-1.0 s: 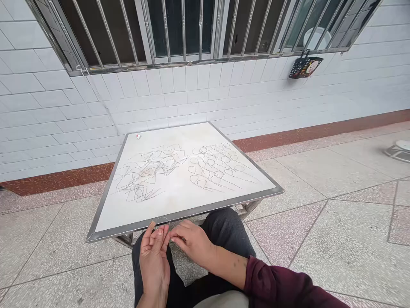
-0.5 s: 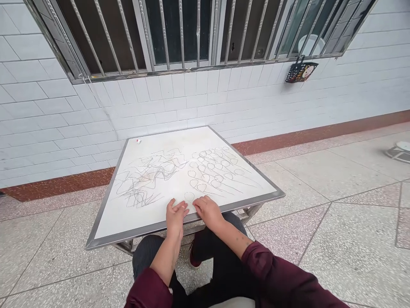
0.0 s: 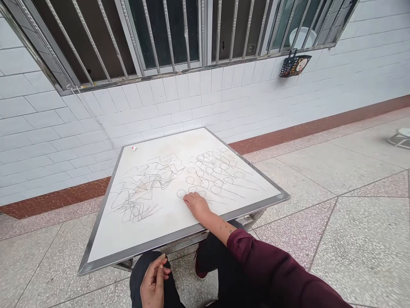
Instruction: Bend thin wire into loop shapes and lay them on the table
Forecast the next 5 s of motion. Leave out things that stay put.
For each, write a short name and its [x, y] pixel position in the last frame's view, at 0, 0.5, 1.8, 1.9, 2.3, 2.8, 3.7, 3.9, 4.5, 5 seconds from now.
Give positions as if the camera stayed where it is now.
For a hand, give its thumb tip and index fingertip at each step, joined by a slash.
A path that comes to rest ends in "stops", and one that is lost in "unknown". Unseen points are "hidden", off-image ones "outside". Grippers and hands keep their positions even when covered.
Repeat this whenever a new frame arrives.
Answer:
thin bent wire piece: hidden hidden hidden hidden hidden hidden [151, 218] [153, 216] [158, 214] [160, 214]
left hand: [164, 264]/[164, 256] [171, 261]/[174, 255] [174, 267]/[180, 262] [174, 268]/[180, 262] [173, 267]/[178, 261] [173, 267]/[179, 261] [156, 231]/[146, 217] [156, 229]/[143, 215] [154, 227]/[140, 214] [152, 226]/[140, 214]
right hand: [186, 200]/[185, 202] [185, 195]/[185, 195] [173, 220]/[169, 220] [163, 220]/[159, 218] [154, 215]/[150, 217] [157, 211]/[152, 210] [157, 215]/[155, 219] [160, 216]/[157, 219] [170, 208]/[164, 208] [170, 207]/[165, 208]

